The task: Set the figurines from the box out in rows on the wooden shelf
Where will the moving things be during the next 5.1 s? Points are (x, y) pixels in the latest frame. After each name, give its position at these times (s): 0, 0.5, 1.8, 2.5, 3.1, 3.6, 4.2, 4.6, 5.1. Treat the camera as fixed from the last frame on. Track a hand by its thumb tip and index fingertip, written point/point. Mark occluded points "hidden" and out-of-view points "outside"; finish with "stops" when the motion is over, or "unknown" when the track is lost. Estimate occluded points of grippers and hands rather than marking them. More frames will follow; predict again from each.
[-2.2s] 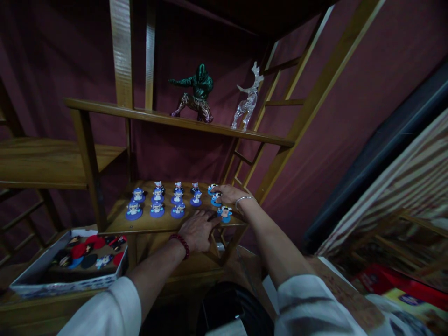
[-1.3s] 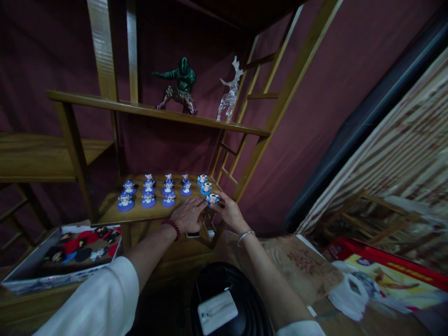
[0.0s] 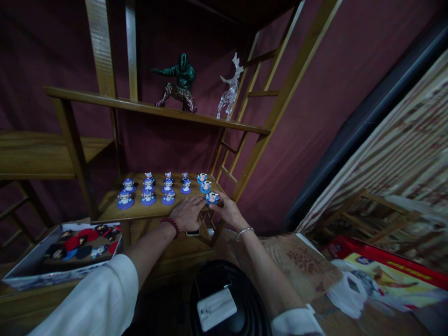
left hand: (200, 219)/(208, 202) (200, 219)/(207, 202) (201, 220)/(207, 202) (201, 221)/(208, 202) (195, 232)/(206, 209) (178, 257)/(191, 233) (107, 290)/(121, 271) (81, 278)/(94, 260) (71, 275)/(82, 261)
right hand: (211, 206)/(212, 192) (210, 205)/(211, 192) (211, 205)/(211, 193) (211, 205)/(211, 193) (219, 215)/(223, 201) (192, 241)/(187, 232) (117, 273)/(106, 268) (88, 264)/(78, 263) (92, 247)/(87, 246)

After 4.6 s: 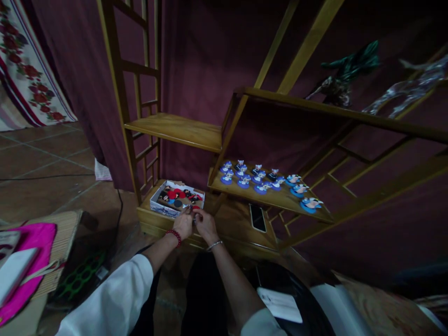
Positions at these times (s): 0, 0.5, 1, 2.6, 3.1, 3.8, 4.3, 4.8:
small white figurine with purple-blue hair: (186, 207) (186, 207) (186, 207) (194, 201) (194, 202) (193, 202) (194, 199) (195, 197)
round light-blue figurine base: (171, 202) (171, 202) (171, 202) hidden hidden (177, 197) (184, 199) (188, 198)
left hand: (192, 222)/(197, 214) (184, 217)/(188, 211) (173, 205)/(177, 200) (174, 194)/(176, 192) unknown
right hand: (198, 216)/(191, 212) (192, 205)/(188, 203) (190, 205)/(186, 202) (194, 201)/(193, 197) (193, 201)/(193, 198) (193, 202)/(192, 197) (194, 198)/(193, 194) (195, 195)/(194, 192)

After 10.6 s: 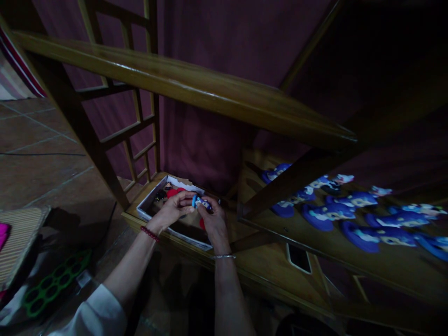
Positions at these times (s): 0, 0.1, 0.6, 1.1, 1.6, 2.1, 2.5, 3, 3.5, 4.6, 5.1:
left hand: (197, 210)/(198, 195) (197, 211)/(198, 197) (196, 214)/(197, 200) (196, 217)/(198, 202) (201, 212)/(203, 198) (196, 200)/(198, 193) (195, 204)/(200, 197) (195, 206)/(199, 197) (193, 208)/(197, 200) (191, 203)/(195, 195) (190, 205)/(193, 198)
right hand: (199, 204)/(201, 199) (200, 203)/(201, 199) (197, 204)/(200, 202) (196, 206)/(198, 204) (201, 203)/(203, 201) (200, 204)/(202, 201) (201, 206)/(201, 202) (201, 208)/(199, 204) (199, 210)/(196, 207) (198, 207)/(199, 200) (197, 209)/(196, 202)

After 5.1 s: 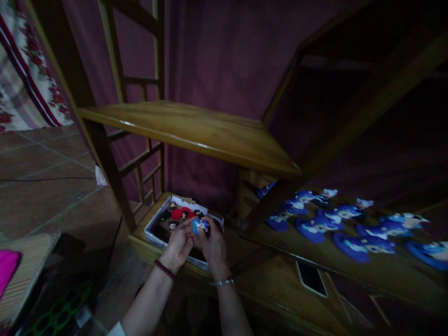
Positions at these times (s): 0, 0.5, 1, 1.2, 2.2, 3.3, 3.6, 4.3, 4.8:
small white figurine with purple-blue hair: (202, 226) (196, 271) outside outside hidden outside outside outside outside
round light-blue figurine base: (195, 228) (186, 280) outside outside hidden outside outside outside outside
left hand: (194, 224)/(197, 217) (187, 275)/(186, 265) outside outside unknown
right hand: (201, 227)/(199, 220) (196, 273)/(197, 256) outside outside unknown

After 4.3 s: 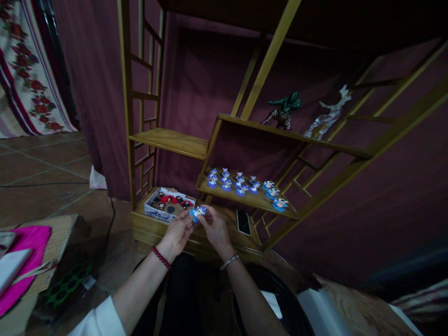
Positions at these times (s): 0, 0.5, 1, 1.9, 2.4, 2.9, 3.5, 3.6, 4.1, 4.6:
small white figurine with purple-blue hair: (199, 212) (197, 212) (197, 213) (200, 209) (213, 215) (219, 218) (207, 216) (205, 214) (201, 213) (202, 216)
round light-blue figurine base: (194, 217) (191, 217) (193, 219) (196, 213) (208, 219) (214, 223) (203, 221) (200, 220) (196, 219) (197, 223)
left hand: (194, 217)/(194, 210) (192, 218)/(194, 213) (192, 219)/(194, 216) (198, 216)/(200, 209) (210, 220)/(213, 214) (212, 224)/(214, 220) (201, 220)/(201, 215) (199, 219)/(199, 214) (196, 218)/(197, 214) (196, 221)/(197, 219)
right hand: (200, 216)/(199, 207) (197, 215)/(197, 209) (197, 217)/(196, 210) (203, 215)/(204, 200) (213, 218)/(212, 210) (220, 221)/(219, 213) (208, 219)/(207, 209) (206, 219)/(205, 208) (200, 217)/(199, 210) (202, 219)/(199, 213)

